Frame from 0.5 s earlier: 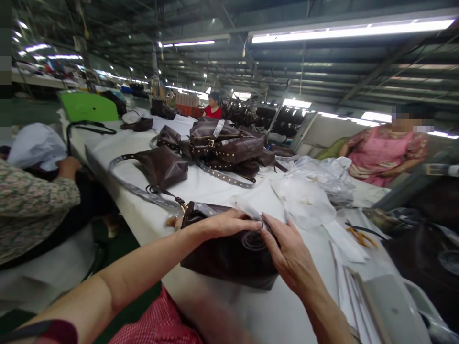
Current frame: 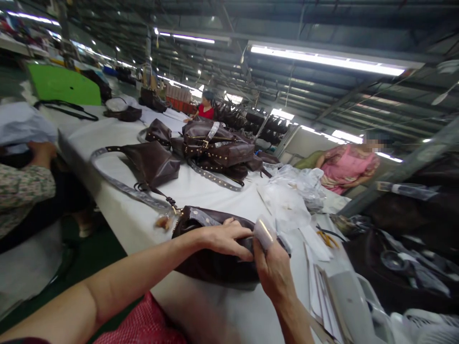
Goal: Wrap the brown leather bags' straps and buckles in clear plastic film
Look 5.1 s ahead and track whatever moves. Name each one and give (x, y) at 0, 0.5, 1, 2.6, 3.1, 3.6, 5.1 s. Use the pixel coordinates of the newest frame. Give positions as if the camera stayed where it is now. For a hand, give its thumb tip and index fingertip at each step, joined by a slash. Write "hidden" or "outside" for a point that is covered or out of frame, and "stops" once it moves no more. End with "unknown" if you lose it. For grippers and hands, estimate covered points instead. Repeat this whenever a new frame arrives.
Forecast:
brown leather bag with studded strap: (224, 250) (227, 245) (219, 245) (223, 232) (230, 241) (228, 247) (225, 247)
left hand: (254, 260)/(254, 251) (248, 272)/(247, 265) (242, 263)/(236, 255) (244, 237)/(245, 231) (242, 242)/(244, 244) (227, 222)/(228, 225) (211, 185)/(216, 182)
right hand: (256, 238)/(251, 228) (284, 220)/(272, 232) (267, 240)/(269, 234) unknown

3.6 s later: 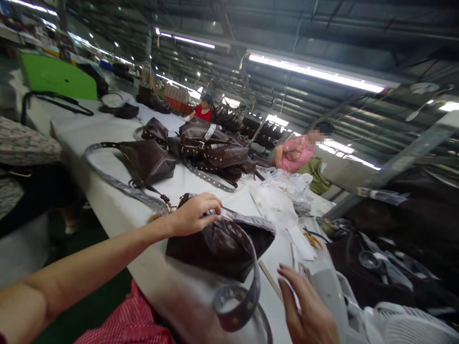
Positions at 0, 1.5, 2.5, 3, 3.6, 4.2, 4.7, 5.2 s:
brown leather bag with studded strap: (219, 241) (216, 243) (215, 237) (216, 244) (205, 258) (208, 248) (217, 244) (226, 239)
left hand: (219, 218)/(219, 221) (205, 184)/(210, 181) (319, 226)/(326, 232) (394, 254)/(366, 273) (293, 282)/(288, 278) (206, 205)/(208, 203) (269, 226)/(291, 194) outside/(417, 292)
right hand: (279, 286)/(274, 272) (327, 222)/(319, 224) (384, 279)/(388, 296) (381, 244)/(370, 251) unknown

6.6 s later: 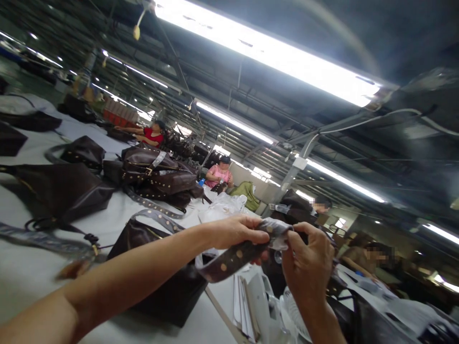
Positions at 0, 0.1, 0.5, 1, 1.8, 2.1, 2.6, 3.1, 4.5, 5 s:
brown leather bag with studded strap: (159, 277) (156, 276) (157, 279) (156, 271) (163, 274) (156, 273) (157, 269) (158, 269) (168, 276) (174, 278)
left hand: (275, 242)/(269, 242) (279, 251)/(269, 251) (248, 258)/(240, 261) (238, 271)/(233, 271) (224, 299)/(221, 300) (229, 281)/(223, 280) (237, 291)/(229, 290) (223, 307)/(228, 294) (227, 277)/(225, 276) (236, 268)/(224, 264)
right hand: (284, 240)/(279, 236) (280, 238)/(275, 234) (248, 250)/(245, 244) (240, 256)/(236, 253) (245, 301)/(237, 285) (245, 297)/(239, 282) (241, 297)/(238, 293) (235, 290)/(232, 288) (234, 280)/(242, 272) (239, 278)/(242, 284)

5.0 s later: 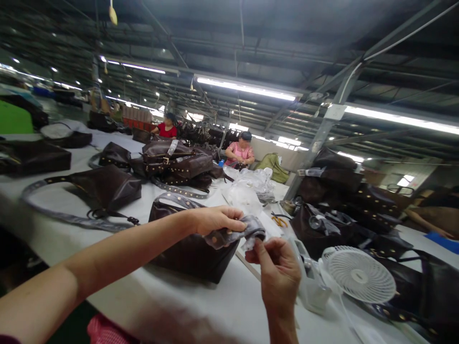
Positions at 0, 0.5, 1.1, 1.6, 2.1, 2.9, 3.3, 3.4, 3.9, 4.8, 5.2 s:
brown leather bag with studded strap: (194, 244) (191, 247) (190, 247) (184, 240) (180, 239) (184, 241) (181, 243) (180, 243) (180, 242) (186, 244) (190, 244)
left hand: (252, 231)/(242, 229) (246, 234)/(240, 240) (247, 236)/(241, 239) (259, 237)/(259, 226) (258, 237)/(257, 225) (239, 249)/(246, 241) (237, 244)/(236, 240) (237, 243)/(236, 241) (246, 241)/(244, 233) (249, 224)/(247, 223) (241, 222)/(237, 220)
right hand: (258, 241)/(263, 246) (260, 246)/(253, 244) (257, 260)/(249, 251) (262, 241)/(259, 242) (267, 242)/(263, 246) (250, 243)/(249, 249) (257, 246)/(264, 235) (251, 242)/(254, 224) (250, 225)/(254, 214) (246, 216)/(248, 203) (254, 208)/(254, 204)

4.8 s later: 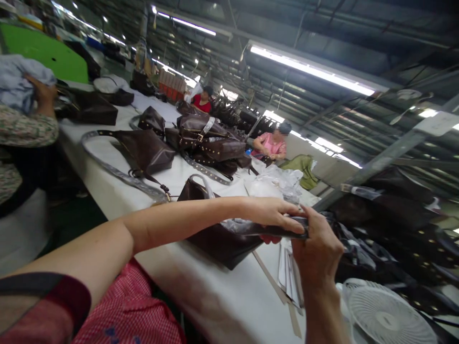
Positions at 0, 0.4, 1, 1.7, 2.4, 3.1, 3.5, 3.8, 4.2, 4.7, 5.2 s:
brown leather bag with studded strap: (219, 229) (221, 231) (215, 235) (208, 234) (207, 232) (210, 231) (209, 234) (213, 237) (210, 243) stops
left hand: (301, 237)/(295, 233) (286, 229)/(281, 225) (294, 208)/(290, 202) (289, 172)/(277, 178) (264, 175)/(253, 180) (241, 183)/(241, 182) (234, 192)/(232, 193) (229, 210)/(226, 210) (217, 222)/(223, 221) (230, 220)/(224, 221) (241, 224)/(231, 227)
right hand: (293, 224)/(296, 210) (302, 217)/(300, 213) (297, 196)/(295, 188) (285, 175)/(286, 164) (262, 175)/(258, 165) (251, 186)/(254, 165) (255, 236)/(244, 224) (265, 216)/(259, 219) (244, 222)/(235, 210) (242, 226)/(236, 214) (245, 222)/(238, 209)

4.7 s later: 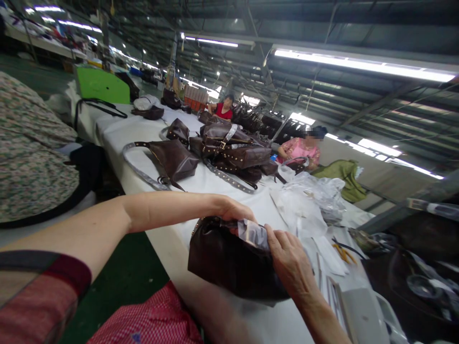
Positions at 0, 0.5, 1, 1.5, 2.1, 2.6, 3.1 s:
brown leather bag with studded strap: (237, 260) (236, 259) (243, 252) (247, 251) (244, 254) (241, 255) (244, 251)
tan cardboard strip: (302, 303) (302, 303) (302, 303) (317, 310) (319, 305) (301, 293) (300, 328)
left hand: (258, 234)/(251, 234) (272, 240)/(260, 242) (275, 233)/(261, 235) (272, 232)/(261, 235) stops
right hand: (273, 242)/(265, 227) (277, 238)/(268, 222) outside (332, 338)/(320, 324) (311, 294)/(315, 309) (310, 300)/(303, 302) (304, 334)/(300, 328)

